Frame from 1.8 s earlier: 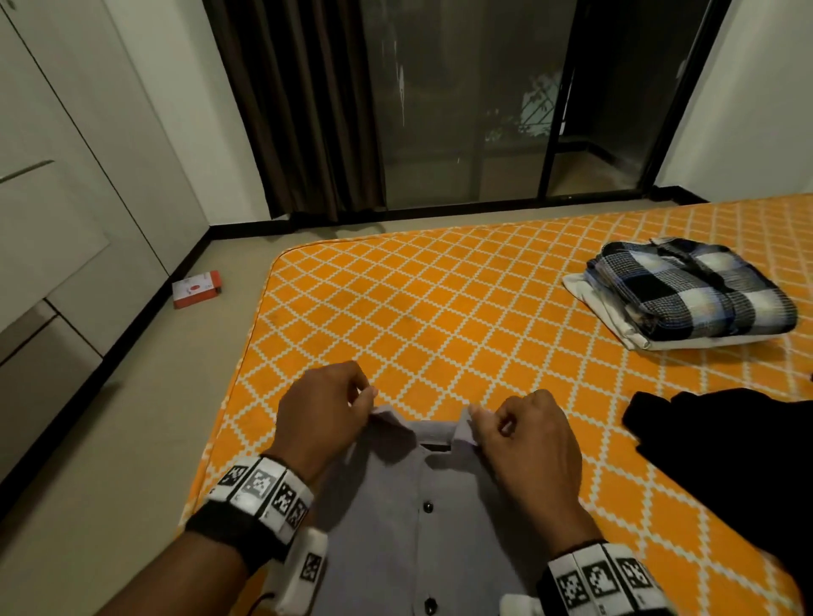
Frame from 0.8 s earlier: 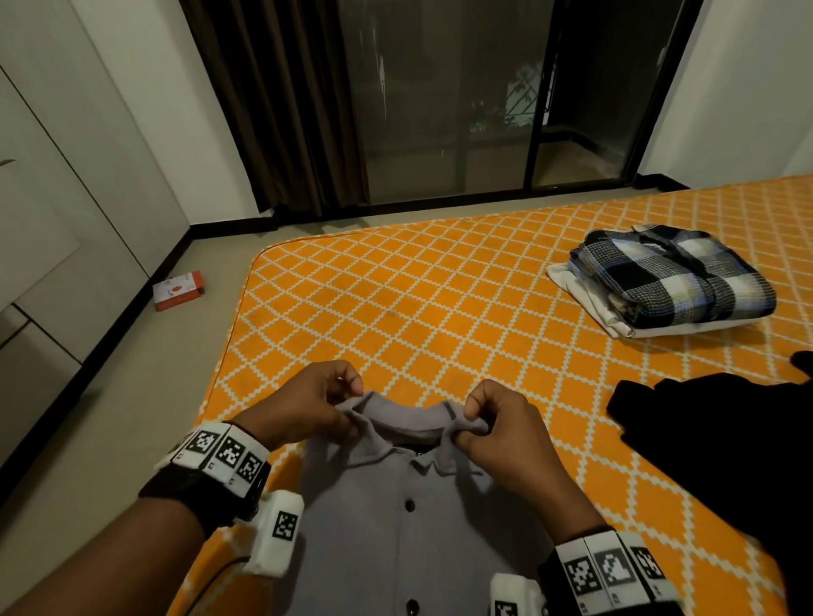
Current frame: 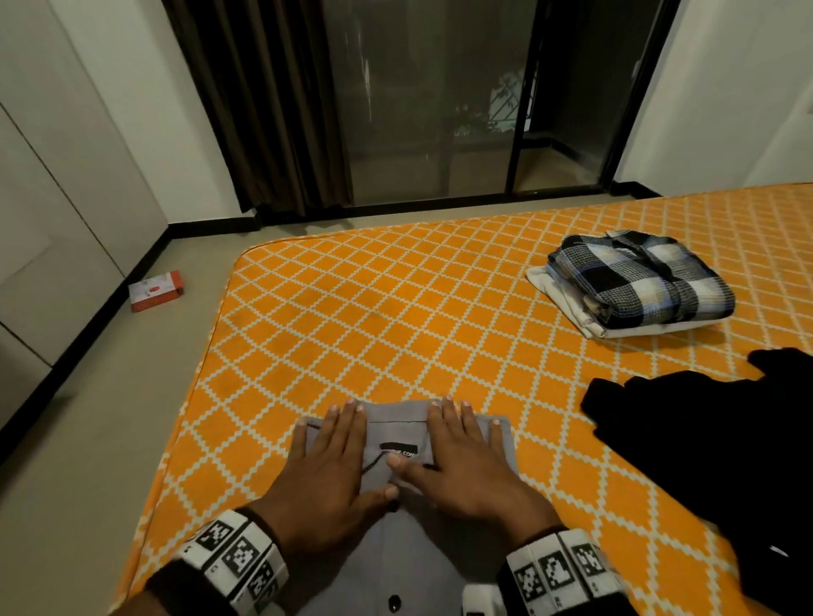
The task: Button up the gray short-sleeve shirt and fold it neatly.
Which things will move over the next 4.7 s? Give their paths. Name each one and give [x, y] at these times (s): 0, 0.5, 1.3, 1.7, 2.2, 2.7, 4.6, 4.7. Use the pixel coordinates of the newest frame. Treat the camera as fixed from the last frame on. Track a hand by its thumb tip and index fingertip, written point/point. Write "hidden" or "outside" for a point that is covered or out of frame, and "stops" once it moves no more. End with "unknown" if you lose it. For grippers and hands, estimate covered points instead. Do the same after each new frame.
gray button-up shirt: [396, 527] [389, 525] [385, 530] [391, 541] [391, 541] [397, 532] [653, 247] [645, 259]
left hand: [396, 490]/[366, 410] [494, 541]/[474, 437] [333, 461]/[337, 410] [351, 578]/[317, 460] outside/[323, 509] [353, 513]/[310, 507] [599, 252]/[575, 237] [597, 271]/[560, 250]
right hand: [395, 454]/[428, 401] [493, 414]/[518, 430] [423, 452]/[429, 442] [437, 495]/[489, 473] outside/[479, 574] [447, 490]/[479, 489] unknown

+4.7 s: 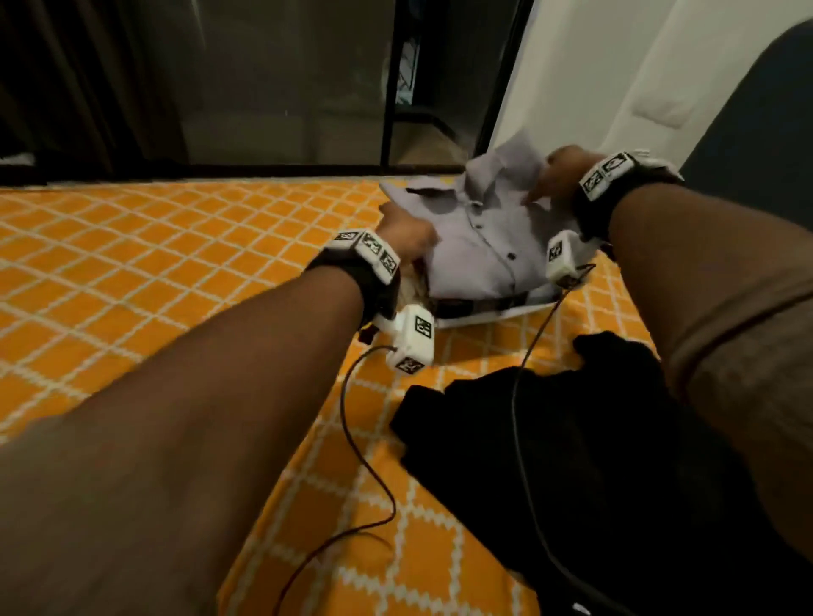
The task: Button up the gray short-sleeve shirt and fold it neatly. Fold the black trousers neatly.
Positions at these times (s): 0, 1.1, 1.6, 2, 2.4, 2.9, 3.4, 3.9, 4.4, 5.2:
gray button-up shirt: [485, 234] [525, 243] stops
left hand: [430, 247]/[397, 220] outside outside unknown

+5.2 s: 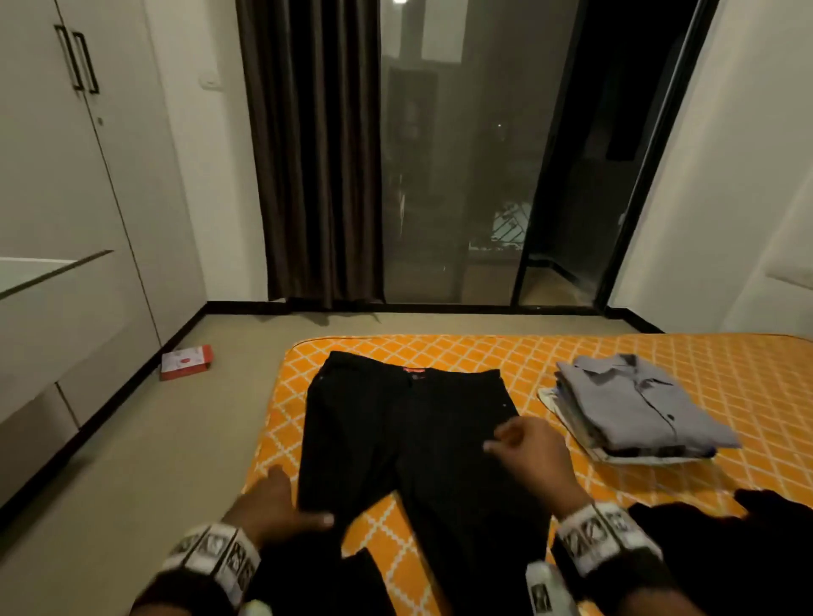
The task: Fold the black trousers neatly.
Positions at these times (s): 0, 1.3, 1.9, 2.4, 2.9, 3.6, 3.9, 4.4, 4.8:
black trousers: [404, 464] [426, 487] [431, 495] [422, 497] [418, 503] [416, 508] [423, 496] [418, 494] [417, 456]
left hand: [339, 503]/[280, 478] [390, 613]/[301, 601] outside outside outside outside outside/[267, 523] [340, 453]/[296, 429] [333, 388]/[315, 387]
right hand: [481, 447]/[495, 441] [537, 470]/[572, 432] [522, 543]/[541, 524] [467, 613]/[474, 560] outside/[419, 614] outside [436, 581]/[462, 568] [492, 444]/[532, 457] unknown

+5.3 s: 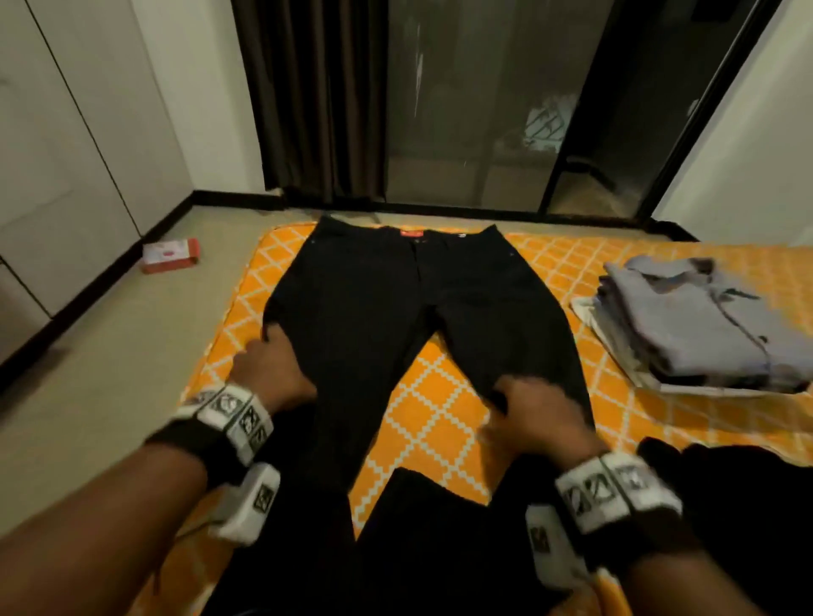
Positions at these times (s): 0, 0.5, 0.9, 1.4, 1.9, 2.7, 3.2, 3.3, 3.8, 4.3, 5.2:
black trousers: [419, 324] [432, 320] [422, 334] [414, 340] [420, 344] [426, 367] [425, 363] [436, 355] [436, 355] [445, 345] [436, 351]
left hand: [318, 391]/[271, 339] [293, 598]/[315, 520] outside outside outside outside outside/[169, 567] outside/[274, 536] outside/[293, 567] outside/[422, 601] outside
right hand: [476, 431]/[499, 400] [472, 604]/[463, 579] outside outside/[287, 610] outside/[364, 562] outside outside outside [381, 573]/[412, 526] [556, 539]/[620, 532] [504, 510]/[523, 467]

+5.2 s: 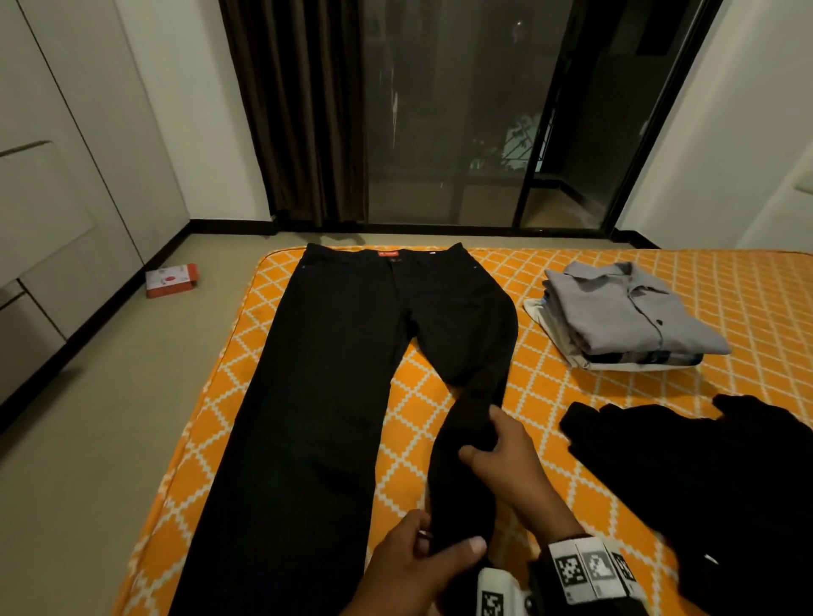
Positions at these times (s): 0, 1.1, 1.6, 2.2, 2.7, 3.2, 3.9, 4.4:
left hand: [482, 551]/[457, 538] [422, 568]/[440, 486] unknown
right hand: [454, 451]/[471, 423] [457, 448]/[484, 482] unknown

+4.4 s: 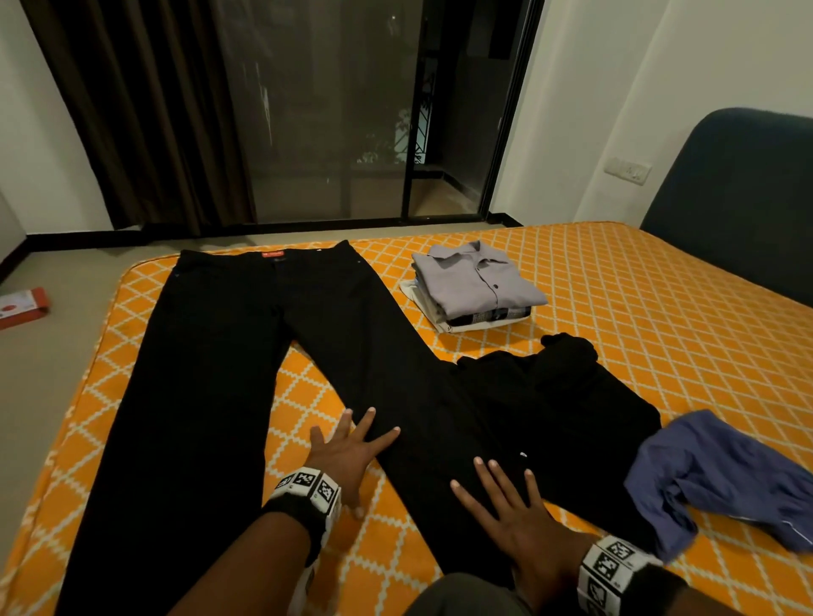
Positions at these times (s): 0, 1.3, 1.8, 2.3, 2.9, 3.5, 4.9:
black trousers: [282, 337] [286, 333] [250, 354] [201, 403] [184, 436] [178, 447] [203, 422]
left hand: [353, 517]/[396, 427] [454, 384]/[439, 373] [222, 382]/[242, 361] [125, 539]/[100, 517] outside/[72, 615] outside outside

